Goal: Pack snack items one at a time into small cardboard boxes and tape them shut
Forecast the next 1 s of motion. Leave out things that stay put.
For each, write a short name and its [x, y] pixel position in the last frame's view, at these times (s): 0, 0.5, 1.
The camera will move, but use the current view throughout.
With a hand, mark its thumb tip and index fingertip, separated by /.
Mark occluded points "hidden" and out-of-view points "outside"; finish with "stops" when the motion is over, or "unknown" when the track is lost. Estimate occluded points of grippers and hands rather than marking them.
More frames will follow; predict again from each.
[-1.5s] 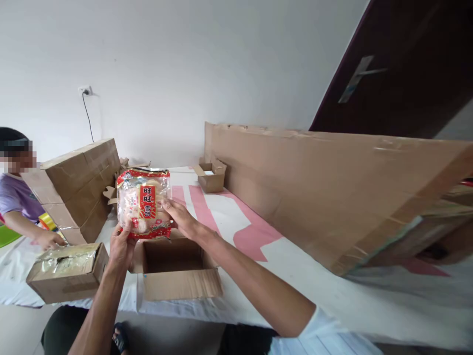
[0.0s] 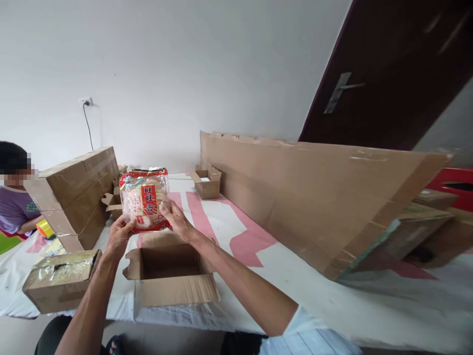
red and clear rice cracker bag: [145, 200] [147, 193] [142, 139]
left hand: [137, 219]/[135, 217] [137, 215]/[136, 210] [133, 177]/[127, 162]
right hand: [160, 206]/[156, 201] [162, 203]/[158, 197] [165, 179]/[166, 161]

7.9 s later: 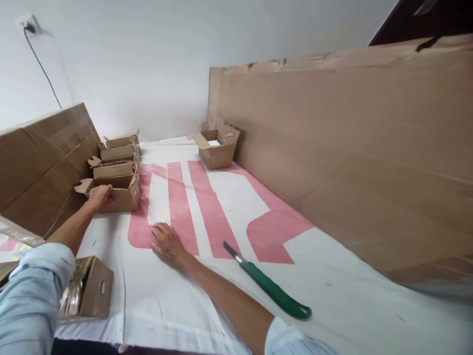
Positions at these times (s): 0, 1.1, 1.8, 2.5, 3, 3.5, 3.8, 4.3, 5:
small cardboard box with notched flaps: [115, 192] [103, 205] stops
small cardboard box with yellowish tape: [80, 289] [60, 304] [149, 276] [146, 276] [151, 279] [151, 280] [152, 279] [152, 276] [155, 276]
green utility knife: [270, 285] [270, 285] [270, 285] [267, 282] [261, 253] [156, 257] [149, 256] [155, 249] [174, 245]
left hand: [113, 201]/[112, 196] [46, 302]/[61, 248] [130, 277]/[125, 254] [101, 291]/[106, 278] [111, 302]/[116, 266] [112, 305]/[115, 265] [112, 306]/[115, 264] [112, 303]/[116, 265] [115, 292]/[120, 263]
right hand: [153, 242]/[150, 237] [154, 244]/[150, 239] [187, 256]/[176, 242] [226, 272]/[225, 260] [250, 264]/[245, 261] [139, 279]/[140, 282] [131, 276]/[138, 278] [138, 269]/[155, 266] [168, 257]/[183, 263]

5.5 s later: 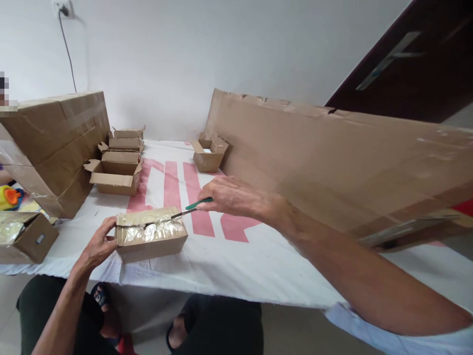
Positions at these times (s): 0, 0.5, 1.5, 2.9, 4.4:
small cardboard box with yellowish tape: [152, 235] [154, 234] [155, 235] [161, 240] [163, 240]
green utility knife: [200, 204] [218, 230] [190, 212] [231, 257] [231, 257]
left hand: [125, 238]/[128, 222] [127, 241]/[131, 222] [128, 241]/[132, 222] [147, 236]/[137, 215] [146, 263]/[128, 217]
right hand: [197, 206]/[206, 211] [219, 233]/[214, 228] [188, 213]/[191, 218] [176, 237]/[177, 208] [198, 227]/[189, 224]

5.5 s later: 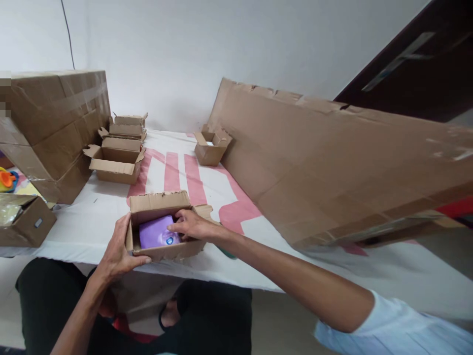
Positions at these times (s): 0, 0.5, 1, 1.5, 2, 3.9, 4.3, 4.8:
small cardboard box with yellowish tape: [164, 230] [167, 223] [176, 223] [174, 221] [164, 229] stops
purple packet: [158, 233] [164, 226] [164, 225] [168, 221] [189, 202] [155, 153] [158, 144] [156, 185]
left hand: [149, 256]/[132, 211] [143, 249]/[130, 206] [146, 245]/[146, 206] [146, 243]/[145, 207] [130, 212]/[124, 190] [147, 170]/[143, 162] [147, 164]/[145, 151] [135, 189]/[147, 170]
right hand: [165, 230]/[172, 227] [169, 218]/[174, 209] [153, 231]/[163, 222] [165, 223]/[171, 207] [196, 195]/[184, 187] [165, 149]/[162, 145] [170, 142]/[168, 136] [157, 202]/[157, 176]

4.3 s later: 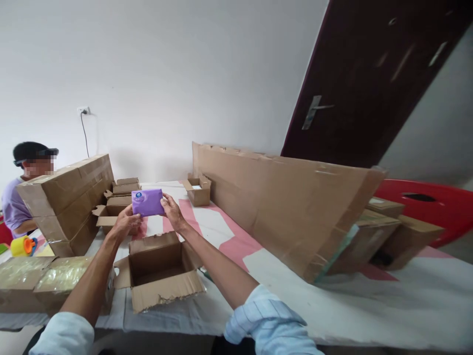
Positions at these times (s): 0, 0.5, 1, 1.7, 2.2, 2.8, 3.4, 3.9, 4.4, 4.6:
small cardboard box with yellowish tape: [161, 270] [161, 270] [164, 280] [164, 279] [164, 275] [166, 253] [112, 229] [112, 227] [116, 223] [117, 222]
purple packet: [148, 202] [151, 232] [127, 229] [130, 224] [130, 221] [125, 222] hidden hidden hidden hidden
left hand: [144, 217]/[142, 207] [137, 238]/[146, 221] [119, 235]/[124, 228] [127, 226]/[124, 220] [128, 223]/[126, 218] [153, 265]/[158, 254] [105, 236]/[107, 237] [108, 238]/[110, 234] [118, 233]/[115, 227] [118, 236]/[116, 228]
right hand: [158, 199]/[158, 193] [155, 248]/[154, 225] [177, 252]/[170, 252] [179, 252]/[173, 253] [182, 251]/[177, 252] [184, 237]/[181, 240] [176, 252]/[171, 246] [179, 268]/[174, 270] stops

